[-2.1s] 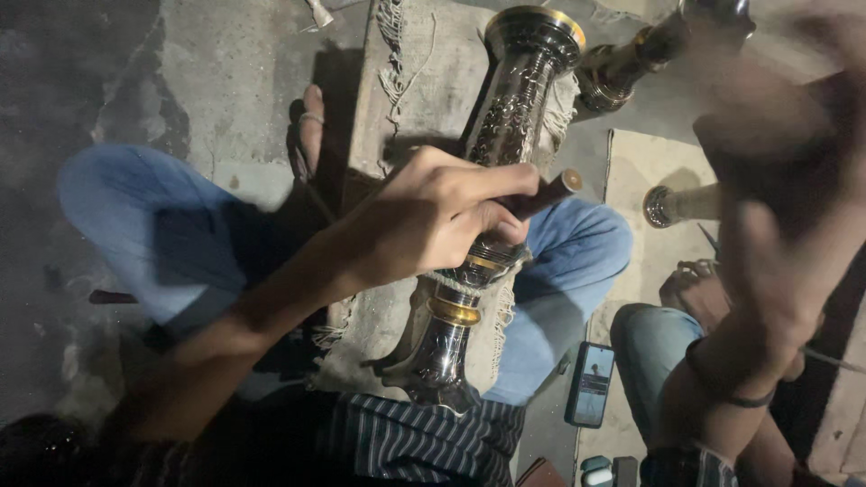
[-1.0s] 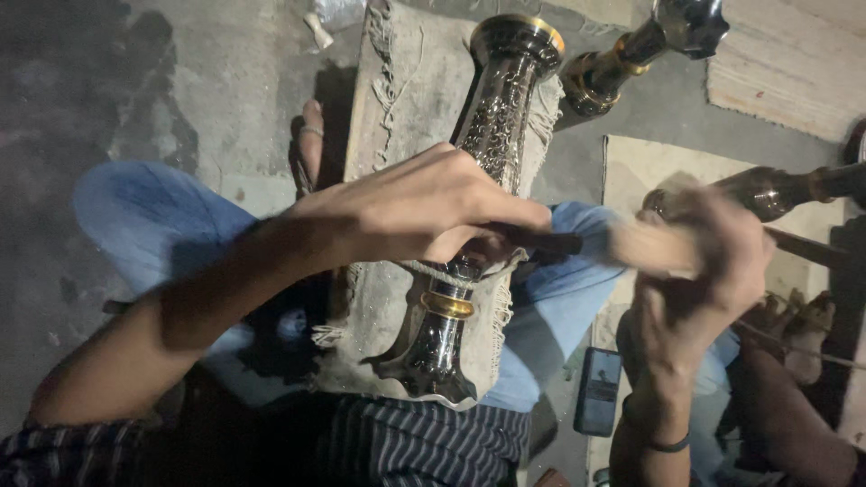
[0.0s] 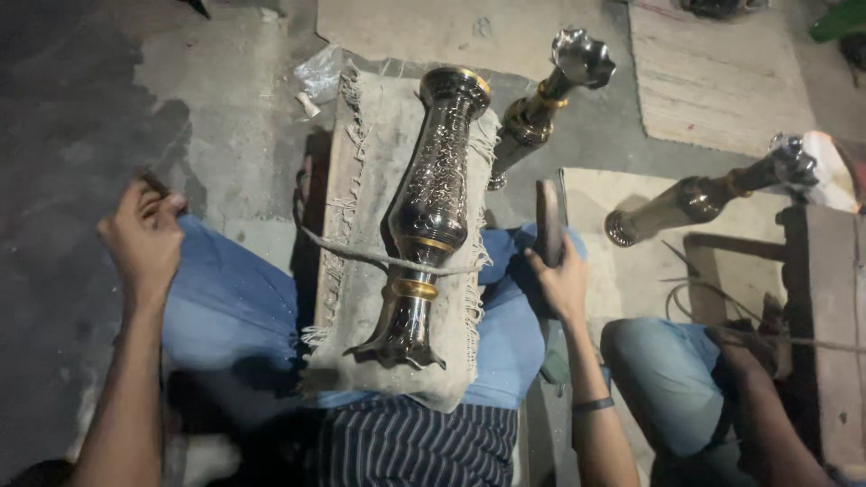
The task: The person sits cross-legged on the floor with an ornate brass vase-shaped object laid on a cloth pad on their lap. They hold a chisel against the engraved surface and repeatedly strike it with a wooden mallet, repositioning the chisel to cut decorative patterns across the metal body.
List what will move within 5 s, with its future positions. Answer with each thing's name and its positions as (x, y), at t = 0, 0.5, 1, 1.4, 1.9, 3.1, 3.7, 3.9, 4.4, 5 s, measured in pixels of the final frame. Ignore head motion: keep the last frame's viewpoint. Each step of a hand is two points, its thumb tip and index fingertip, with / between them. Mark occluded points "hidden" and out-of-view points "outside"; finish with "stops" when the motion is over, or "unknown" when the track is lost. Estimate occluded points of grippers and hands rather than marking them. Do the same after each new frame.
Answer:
metal chisel: (157, 189) (171, 177) (178, 173) (181, 174) (182, 175) (185, 174) (185, 173) (186, 172) (185, 175) (178, 181)
wooden mallet stick: (548, 230) (557, 228) (552, 227) (549, 226) (548, 226) (552, 230) (551, 228) (552, 229) (552, 227) (601, 241)
left hand: (179, 177)/(172, 171) (197, 164)/(165, 134) (201, 161)/(183, 147) (207, 161)/(188, 140) (206, 161)/(190, 150) (207, 166)/(194, 160) (206, 167)/(192, 157) (206, 167)/(192, 155) (209, 163)/(191, 151) (204, 162)/(175, 137)
right hand: (526, 249)/(548, 237) (530, 232)/(538, 229) (527, 227)/(533, 224) (523, 226)/(530, 223) (524, 227)/(530, 225) (528, 225)/(530, 222) (529, 226)/(531, 222) (530, 224)/(530, 221) (523, 220)/(526, 216) (574, 225)/(585, 220)

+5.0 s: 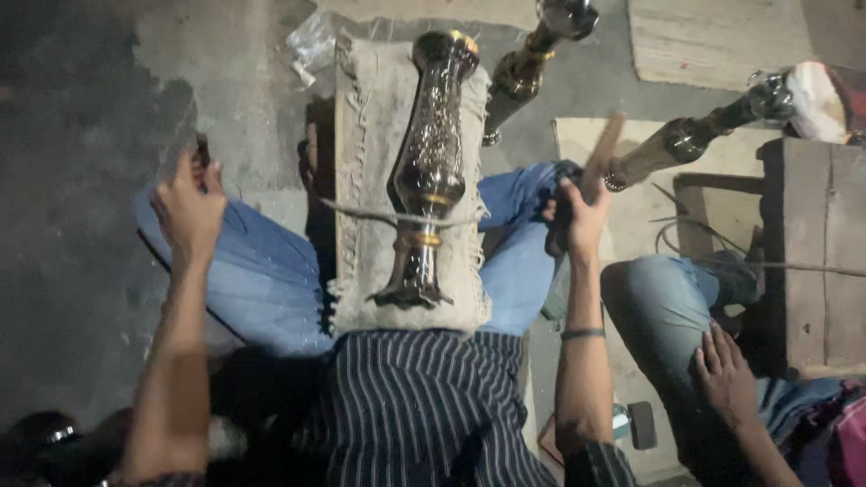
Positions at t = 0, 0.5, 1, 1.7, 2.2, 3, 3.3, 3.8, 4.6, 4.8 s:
metal chisel: (202, 154) (194, 143) (191, 138) (309, 135) (406, 127) (467, 125) (474, 128) (479, 142) (496, 172) (488, 150)
wooden mallet stick: (589, 183) (603, 178) (476, 287) (418, 323) (482, 205) (599, 90) (550, 118) (587, 113) (586, 190) (552, 204)
left hand: (223, 135)/(194, 114) (218, 119)/(196, 102) (216, 111)/(201, 117) (330, 138)/(316, 134) (424, 156)/(421, 125) (459, 151)/(471, 132) (460, 155)/(474, 130) (466, 160)/(482, 128) (469, 180)/(506, 167) (472, 165)/(502, 147)
right hand: (562, 170)/(574, 164) (570, 169)/(589, 163) (481, 294)/(495, 261) (433, 318)/(405, 292) (481, 234)/(469, 196) (552, 119)/(568, 109) (535, 147)/(543, 96) (552, 156)/(575, 109) (543, 219)/(565, 179) (531, 228)/(553, 196)

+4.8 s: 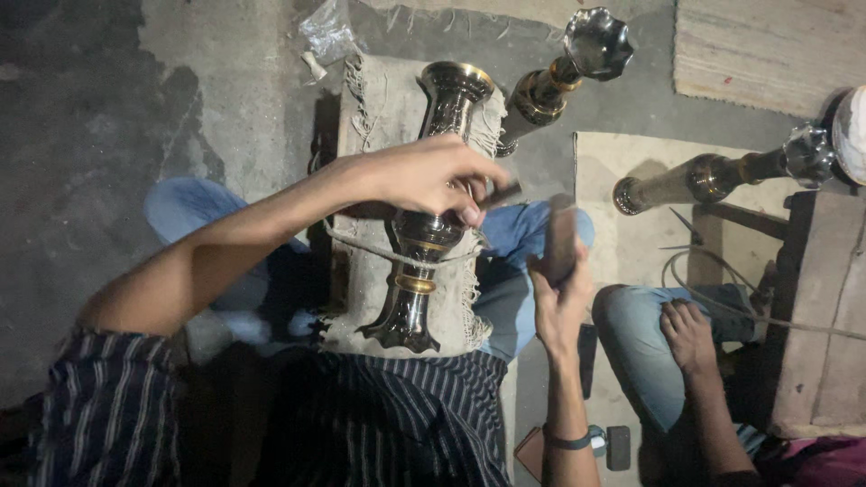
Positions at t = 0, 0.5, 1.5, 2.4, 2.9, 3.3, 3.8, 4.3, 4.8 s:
metal chisel: (495, 199) (492, 201) (469, 178) (410, 212) (442, 185) (463, 175) (458, 181) (448, 201) (454, 198)
wooden mallet stick: (559, 246) (576, 231) (580, 115) (483, 154) (545, 160) (585, 160) (543, 99) (538, 171) (541, 182)
left hand: (477, 214)/(511, 196) (472, 215)/(500, 199) (447, 198)/(466, 168) (424, 212)/(415, 209) (447, 199)/(443, 196) (456, 197)/(466, 176) (450, 201)/(450, 180) (444, 207)/(442, 210) (456, 212)/(452, 201)
right hand: (534, 267)/(561, 238) (542, 250)/(575, 216) (562, 172)/(584, 108) (534, 137)/(479, 97) (521, 203)/(546, 162) (564, 187)/(592, 155) (569, 164)/(549, 112) (586, 177)/(560, 130) (581, 216)/(560, 148)

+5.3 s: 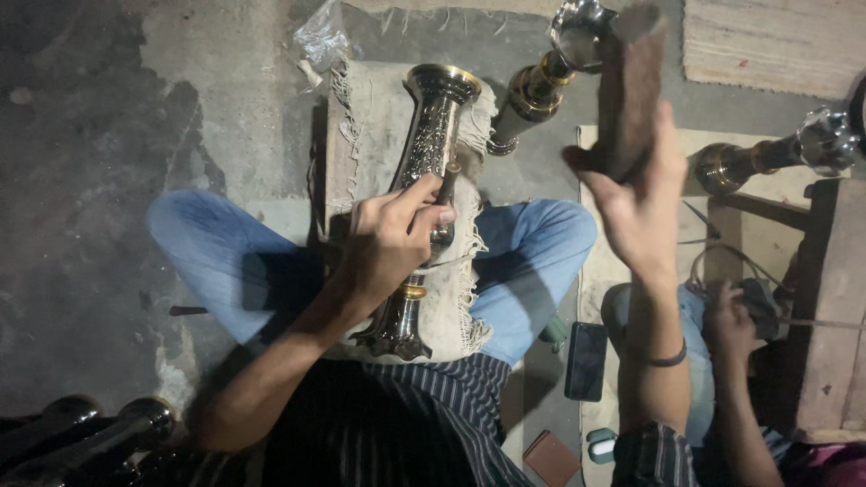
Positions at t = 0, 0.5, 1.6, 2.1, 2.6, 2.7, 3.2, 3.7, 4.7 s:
metal chisel: (447, 188) (461, 186) (499, 235) (446, 189) (453, 198) (456, 199) (481, 214) (490, 231) (489, 215)
wooden mallet stick: (628, 101) (544, 163) (548, 248) (559, 217) (535, 170) (545, 167) (589, 204) (569, 261) (582, 251)
left hand: (444, 208)/(439, 204) (453, 205)/(457, 182) (461, 238)/(499, 230) (434, 207)/(441, 197) (438, 215)/(448, 201) (443, 213)/(452, 197) (456, 228)/(479, 206) (459, 236)/(492, 225) (463, 229)/(497, 202)
right hand: (584, 166)/(612, 109) (570, 188)/(564, 132) (527, 260)/(571, 228) (519, 237)/(546, 217) (575, 214)/(560, 147) (572, 211)/(562, 160) (579, 241)/(600, 181) (547, 276)/(568, 233) (536, 257)/(557, 237)

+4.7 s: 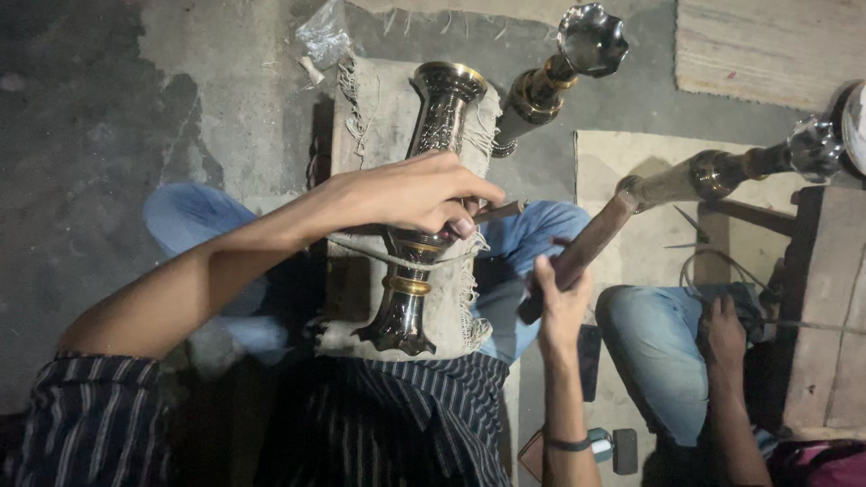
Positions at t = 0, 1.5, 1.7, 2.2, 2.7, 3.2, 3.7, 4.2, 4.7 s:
metal chisel: (495, 214) (465, 210) (448, 205) (411, 219) (391, 250) (380, 241) (473, 200) (500, 230) (496, 236)
wooden mallet stick: (582, 252) (575, 184) (553, 175) (508, 157) (481, 196) (506, 218) (552, 252) (597, 241) (567, 257)
left hand: (469, 227)/(503, 201) (449, 222)/(465, 199) (431, 217)/(448, 193) (414, 229)/(418, 228) (410, 231)/(409, 217) (395, 236)/(394, 216) (460, 224)/(486, 186) (472, 235)/(513, 223) (467, 235)/(504, 231)
right hand: (538, 257)/(557, 238) (590, 220)/(591, 167) (599, 200)/(571, 157) (553, 166)/(509, 84) (535, 186)/(444, 156) (556, 226)/(509, 165) (514, 247)/(521, 247) (560, 252)/(578, 252) (556, 271)/(568, 242)

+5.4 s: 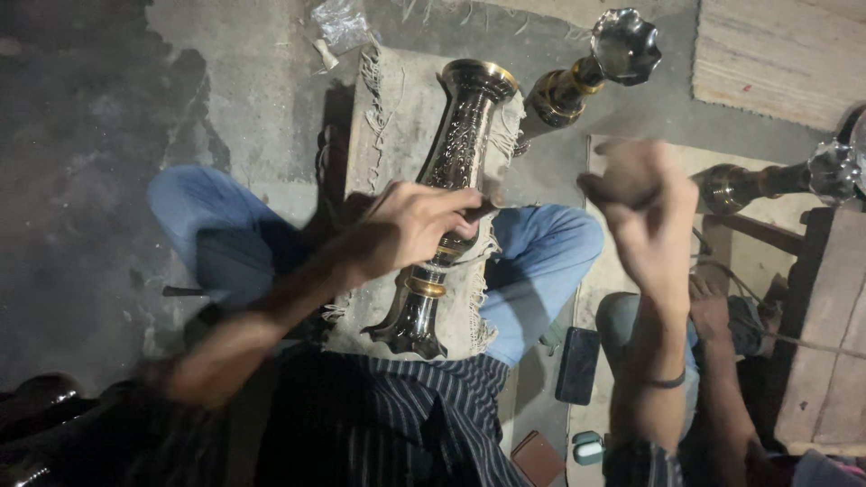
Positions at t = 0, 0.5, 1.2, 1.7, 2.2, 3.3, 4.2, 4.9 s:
metal chisel: (478, 212) (435, 220) (466, 196) (509, 215) (514, 229) (512, 175) (520, 216) (519, 223)
wooden mallet stick: (625, 176) (527, 157) (538, 239) (628, 231) (601, 248) (524, 314) (550, 293) (581, 233)
left hand: (457, 220)/(477, 208) (435, 223)/(439, 217) (465, 223)/(480, 188) (476, 223)/(511, 200) (486, 226)/(528, 217) (496, 196)/(525, 179) (489, 221)/(532, 202) (490, 230)/(506, 224)
right hand: (591, 191)/(612, 152) (572, 151)/(544, 110) (514, 260)/(529, 237) (588, 243)/(617, 222) (563, 271)/(604, 216) (502, 325)/(522, 294) (521, 286)/(533, 281) (586, 258)/(608, 212)

